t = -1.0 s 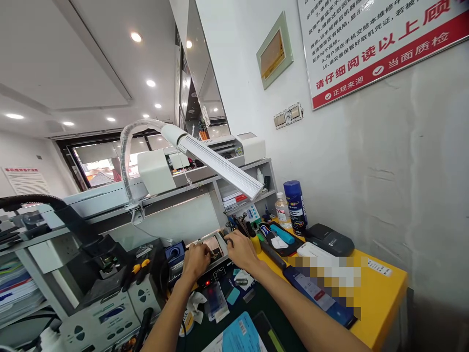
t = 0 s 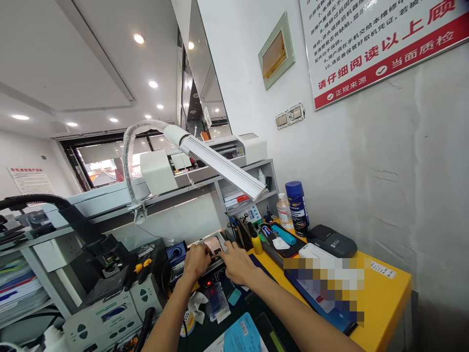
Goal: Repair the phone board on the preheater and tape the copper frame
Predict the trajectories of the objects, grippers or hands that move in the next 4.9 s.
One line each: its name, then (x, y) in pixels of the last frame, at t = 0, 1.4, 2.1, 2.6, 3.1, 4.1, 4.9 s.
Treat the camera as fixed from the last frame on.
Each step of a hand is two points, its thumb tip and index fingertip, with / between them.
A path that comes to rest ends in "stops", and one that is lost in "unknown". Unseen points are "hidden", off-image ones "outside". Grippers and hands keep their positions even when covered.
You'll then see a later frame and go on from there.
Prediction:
right hand: (227, 267)/(221, 257) (221, 269)/(215, 258) (210, 269)/(214, 265) (211, 270)/(214, 263) (211, 269)/(214, 265) (225, 262)/(219, 256) (220, 257)/(216, 249)

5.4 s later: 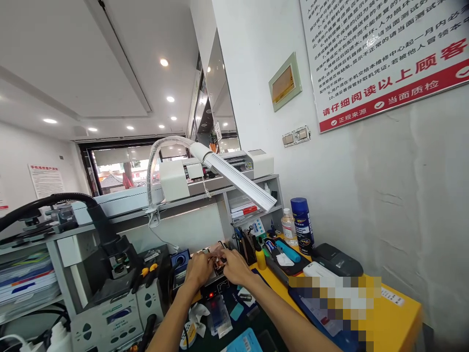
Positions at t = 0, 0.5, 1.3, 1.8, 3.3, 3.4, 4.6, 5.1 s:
right hand: (228, 265)/(220, 256) (232, 262)/(222, 253) (233, 267)/(228, 261) (236, 276)/(231, 269) (236, 275)/(234, 270) stops

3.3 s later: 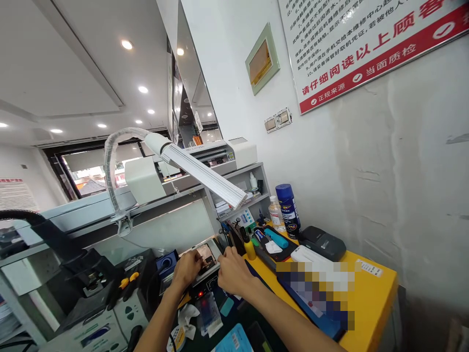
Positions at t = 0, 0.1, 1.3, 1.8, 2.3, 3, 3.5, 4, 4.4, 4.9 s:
right hand: (223, 272)/(221, 266) (223, 271)/(221, 266) (224, 271)/(222, 266) (223, 270)/(222, 265) (223, 271)/(222, 266) (222, 272)/(221, 266) (224, 269)/(221, 266) (222, 257)/(218, 261) (206, 273)/(213, 283) (183, 332)/(179, 322)

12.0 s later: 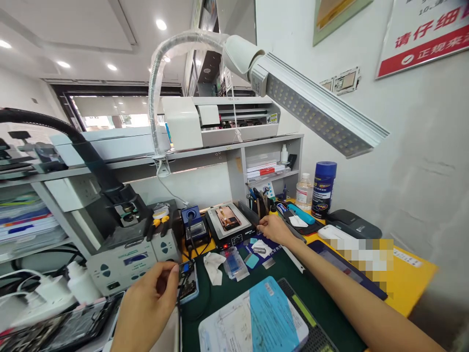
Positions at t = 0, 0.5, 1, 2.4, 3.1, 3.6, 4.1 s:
white cleaning cloth: (214, 266) (214, 266) (220, 252) (233, 255) (234, 260) (229, 268) (225, 260)
left hand: (179, 269)/(176, 273) (192, 270)/(197, 270) (208, 248)/(205, 255) (226, 255)/(223, 253) (217, 267)/(222, 261) (232, 259)/(227, 267) (225, 246)/(223, 251)
right hand: (259, 226)/(259, 228) (259, 215)/(260, 222) (263, 218)/(263, 226) (244, 248)/(241, 245) (242, 247)/(238, 246) (233, 248)/(228, 244) (230, 241)/(227, 259)

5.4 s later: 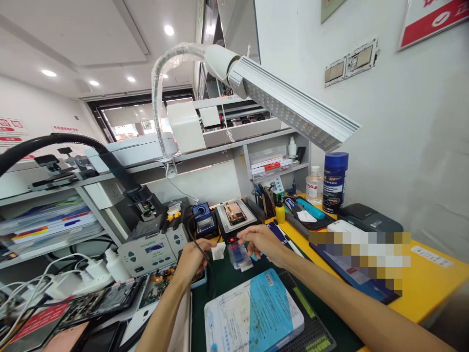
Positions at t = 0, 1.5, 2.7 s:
left hand: (211, 244)/(215, 243) (209, 260)/(216, 248) (205, 267)/(214, 255)

